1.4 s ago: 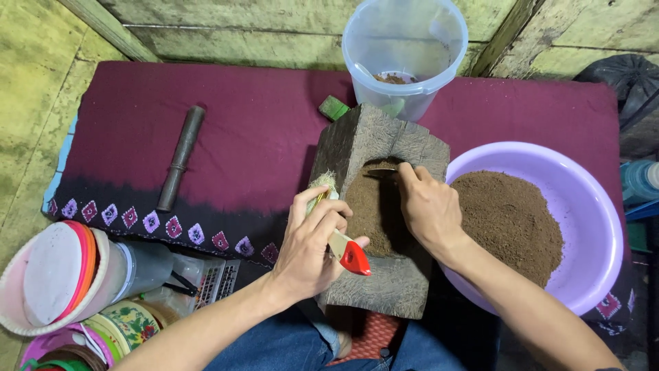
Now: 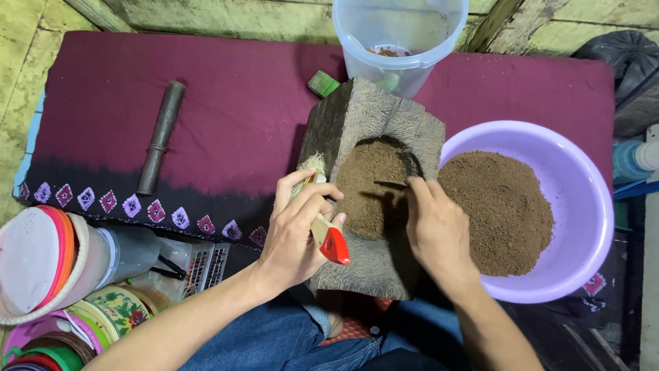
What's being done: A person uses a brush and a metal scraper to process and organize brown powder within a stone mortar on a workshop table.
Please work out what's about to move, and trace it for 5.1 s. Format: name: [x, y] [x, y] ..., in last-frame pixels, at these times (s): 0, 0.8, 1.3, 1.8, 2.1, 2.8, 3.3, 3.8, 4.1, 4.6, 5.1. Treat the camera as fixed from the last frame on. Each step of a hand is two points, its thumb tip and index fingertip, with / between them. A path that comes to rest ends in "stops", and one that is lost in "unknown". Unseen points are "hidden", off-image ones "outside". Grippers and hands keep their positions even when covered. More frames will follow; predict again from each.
brush with red-tipped wooden handle: [320, 222] [321, 219] [323, 218] [326, 220] [328, 213] [336, 204] [336, 199] [337, 195] [337, 188] [335, 184] [334, 191]
metal scraper spoon: [404, 187] [391, 195] [409, 167] [391, 207] [398, 204] [394, 184] [391, 157] [389, 185] [386, 196] [399, 162] [397, 165]
left hand: [343, 215]/[326, 228] [345, 213]/[327, 226] [347, 214]/[328, 227] [349, 215]/[330, 227] [348, 208]/[333, 222] [357, 199]/[341, 216] [357, 197]/[343, 213] [358, 188]/[344, 204] [358, 181]/[346, 194] [358, 173]/[351, 190] [357, 180]/[341, 192]
right hand: [416, 197]/[407, 184] [407, 199]/[398, 194] [413, 181]/[410, 177] [409, 215]/[396, 206] [412, 209]/[405, 205] [407, 188]/[399, 178] [399, 165]/[395, 150] [406, 193]/[387, 175] [413, 208]/[396, 191] [426, 175]/[410, 152] [425, 176]/[406, 160]

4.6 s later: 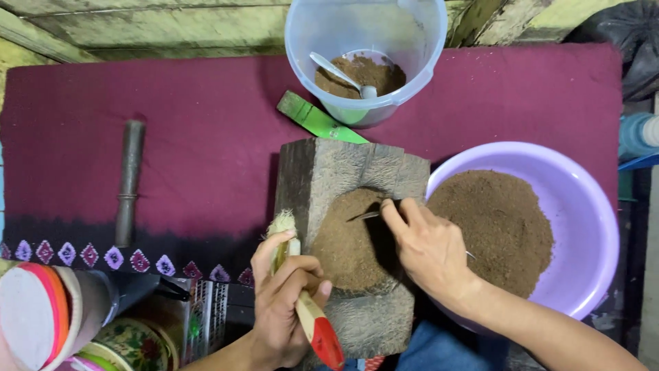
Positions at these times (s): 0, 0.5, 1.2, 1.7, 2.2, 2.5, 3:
brush with red-tipped wooden handle: [302, 294] [303, 292] [299, 295] [291, 299] stops
left hand: [325, 283]/[322, 290] [328, 274]/[312, 289] [317, 275]/[308, 295] [308, 287]/[306, 304] stops
right hand: [411, 226]/[391, 203] [410, 225]/[388, 208] [397, 223]/[386, 203] [404, 225]/[388, 206] [396, 218]/[386, 208] [401, 220]/[389, 210] [397, 217]/[389, 207]

